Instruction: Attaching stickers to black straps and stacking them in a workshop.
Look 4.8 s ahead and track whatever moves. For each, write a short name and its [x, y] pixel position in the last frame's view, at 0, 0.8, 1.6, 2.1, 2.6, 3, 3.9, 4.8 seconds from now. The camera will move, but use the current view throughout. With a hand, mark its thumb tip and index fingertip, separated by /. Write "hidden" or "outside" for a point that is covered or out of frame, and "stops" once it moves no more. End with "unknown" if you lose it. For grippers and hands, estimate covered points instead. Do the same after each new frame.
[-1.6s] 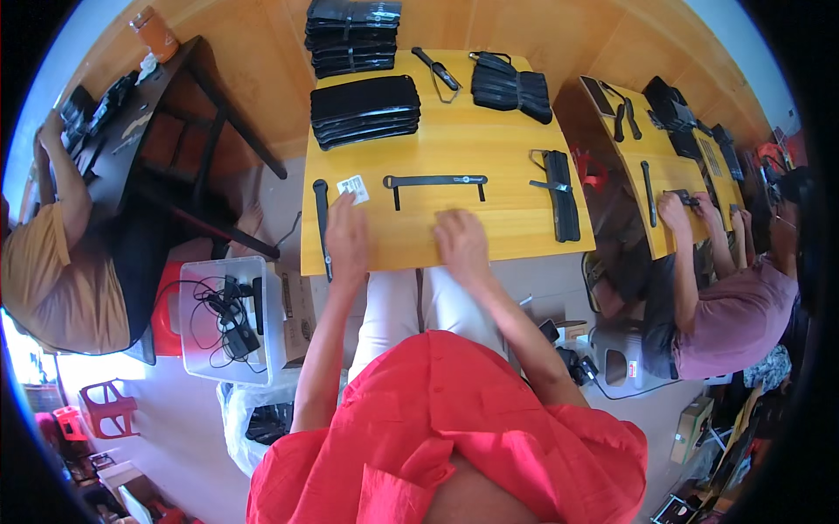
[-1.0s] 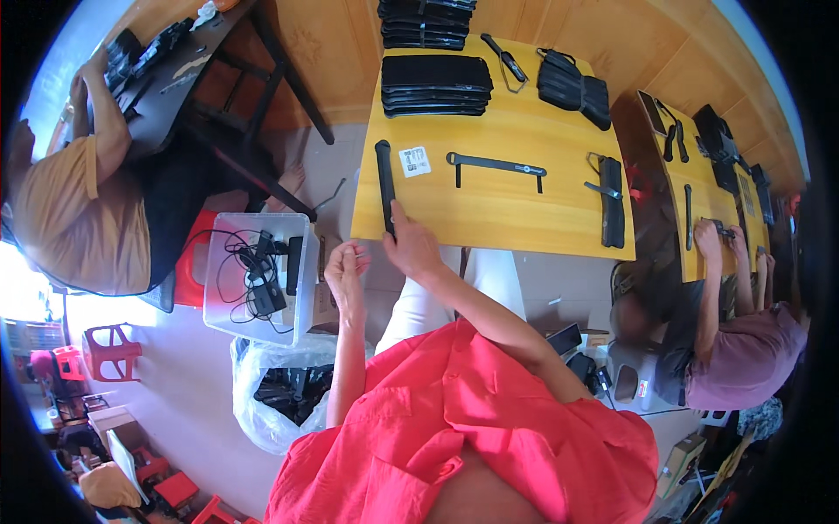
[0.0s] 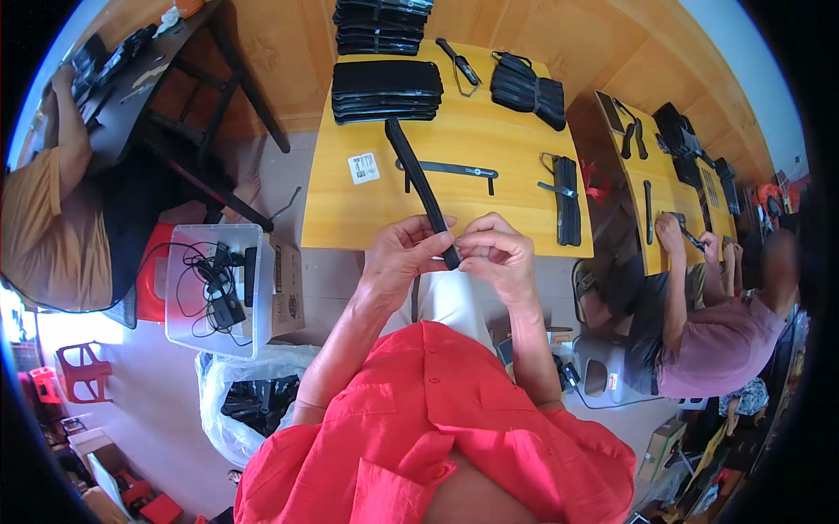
bundle of black sticker strips: [422, 190] [413, 188] [405, 187] [406, 185] [416, 192] [403, 209] [466, 232] [334, 208]
left hand: [447, 233]/[450, 222] [448, 231]/[449, 218] [448, 234]/[441, 220] [447, 232]/[443, 216] [444, 236]/[447, 223] [435, 275]/[413, 282] [437, 273]/[435, 301] [329, 242]/[342, 262]
right hand: [458, 267]/[460, 242] [476, 259]/[471, 248] [471, 257]/[467, 248] [467, 255]/[467, 248] [466, 255]/[468, 250] [456, 278]/[453, 270] [455, 273]/[470, 277] [618, 182]/[613, 187]

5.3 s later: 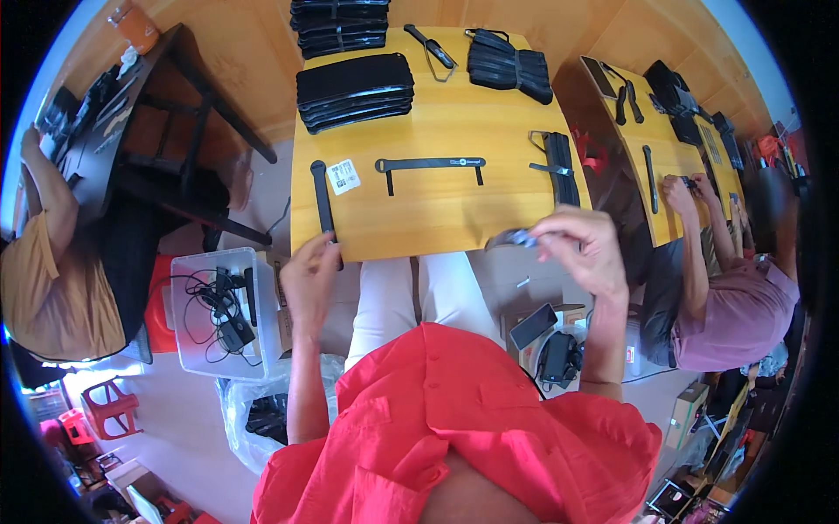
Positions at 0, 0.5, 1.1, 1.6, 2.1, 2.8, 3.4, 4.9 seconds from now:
black sticker strip with white logo: [514, 238] [455, 221] [437, 177] [436, 173] stops
left hand: [340, 253]/[330, 252] [414, 233]/[414, 234] [383, 178]/[381, 178] [381, 174]/[380, 174] [382, 172]/[379, 173] [379, 172]/[376, 174] stops
right hand: [546, 239]/[536, 233] [508, 210]/[504, 200] [488, 171]/[489, 173] stops

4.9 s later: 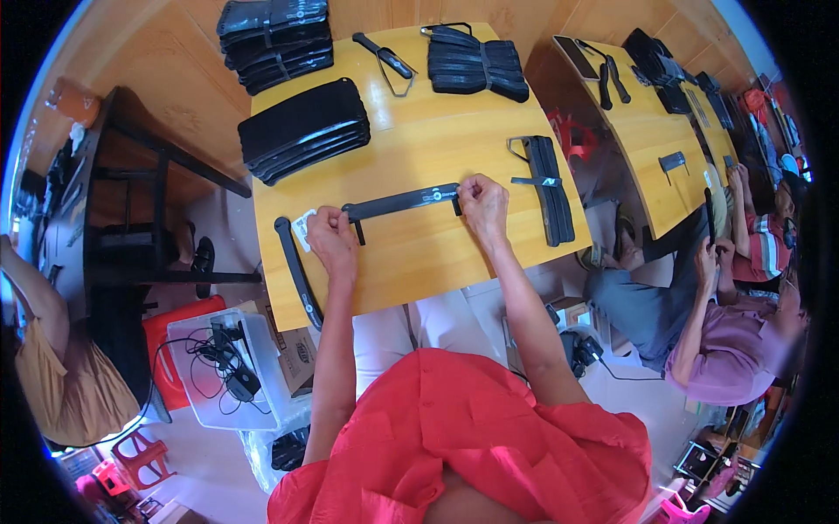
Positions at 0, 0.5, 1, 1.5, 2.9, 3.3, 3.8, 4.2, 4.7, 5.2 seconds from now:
bundle of black sticker strips: [296, 272] [296, 272] [296, 272] [296, 272] [319, 285] [325, 293] [319, 300] [304, 299] stops
left hand: [342, 214]/[339, 216] [334, 214]/[326, 206] [386, 240]/[355, 205] [282, 255]/[276, 240] [372, 325]/[373, 297] [372, 324]/[374, 301] [364, 323]/[364, 301] [365, 319]/[356, 297] [373, 327]/[366, 301] [370, 325]/[362, 301]
right hand: [462, 187]/[465, 190] [481, 187]/[478, 188] [429, 229]/[441, 190] [406, 258]/[414, 221] [401, 346]/[389, 330] [404, 344]/[390, 333] [404, 343]/[387, 342] [399, 335]/[382, 333] [397, 324]/[389, 325] [402, 334]/[390, 330]

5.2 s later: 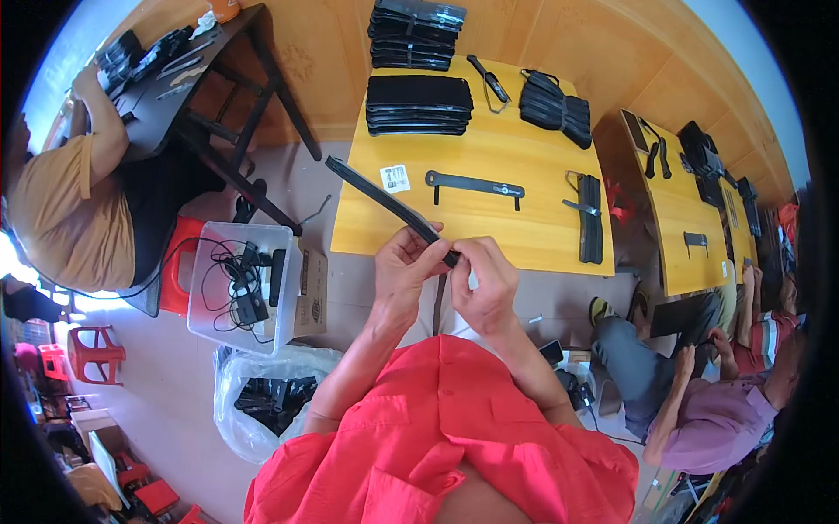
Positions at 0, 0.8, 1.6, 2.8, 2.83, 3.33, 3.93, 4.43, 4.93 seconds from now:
bundle of black sticker strips: [395, 207] [399, 202] [502, 261] [370, 204] stops
black sticker strip with white logo: hidden hidden [554, 209] [530, 263] [520, 268] [477, 265] [475, 227] [471, 198] [472, 195]
left hand: [440, 242]/[437, 226] [446, 255]/[441, 230] [469, 301]/[469, 319] [398, 237]/[383, 219] [418, 239]/[404, 216] [458, 273]/[457, 267] [433, 220]/[434, 216] [421, 192]/[422, 190] [421, 189]/[418, 188]
right hand: [465, 256]/[461, 243] [464, 251]/[462, 247] [584, 177]/[581, 175] [565, 259]/[561, 249] [550, 267]/[546, 256] [526, 262]/[523, 248] [524, 235]/[526, 227] [522, 204]/[522, 201] [520, 200]/[522, 198]

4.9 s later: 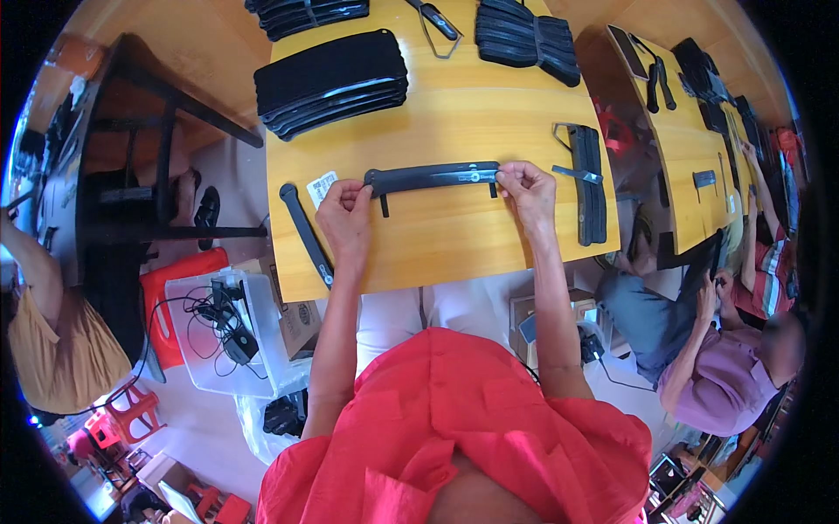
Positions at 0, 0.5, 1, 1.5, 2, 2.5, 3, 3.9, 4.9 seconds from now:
left hand: [367, 188]/[363, 186] [366, 189]/[362, 188] [367, 187]/[362, 187] [368, 188]/[363, 189] [366, 188]/[361, 189] [366, 187]/[362, 189] [368, 186]/[362, 188] [368, 186]/[363, 189] [359, 183]/[345, 168]
right hand: [497, 172]/[500, 168] [499, 175]/[498, 171] [500, 173]/[501, 169] [499, 172]/[500, 171] [499, 171]/[500, 171] [500, 172]/[501, 172] [500, 170]/[503, 172] [499, 169]/[502, 171] [520, 166]/[516, 160]

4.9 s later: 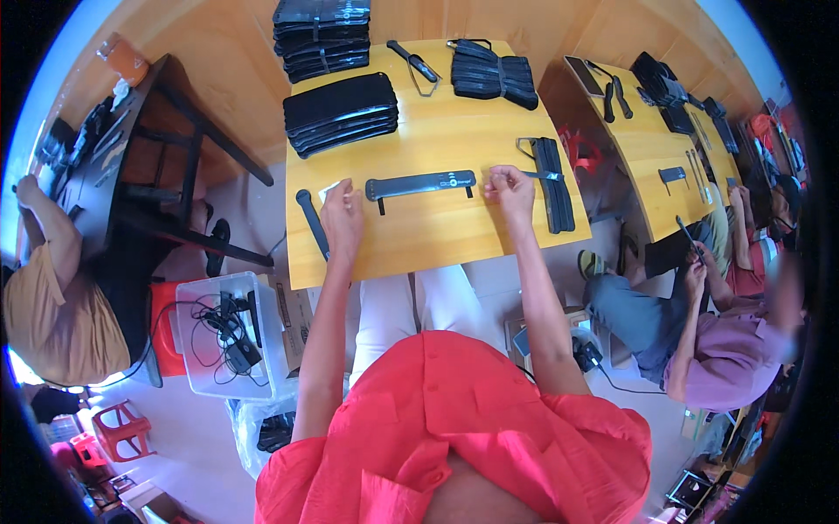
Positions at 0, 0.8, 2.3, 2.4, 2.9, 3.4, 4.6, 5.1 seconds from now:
bundle of black sticker strips: [316, 229] [316, 229] [368, 201] [369, 200] [375, 207] [360, 206] stops
left hand: [360, 193]/[348, 182] [277, 237]/[286, 227] [423, 252]/[424, 238] [424, 252]/[423, 238] [423, 254]/[425, 248] [424, 252]/[421, 242] unknown
right hand: [491, 176]/[488, 172] [383, 250]/[389, 219] [445, 273]/[438, 260] [448, 271]/[438, 258] [449, 275]/[438, 265] stops

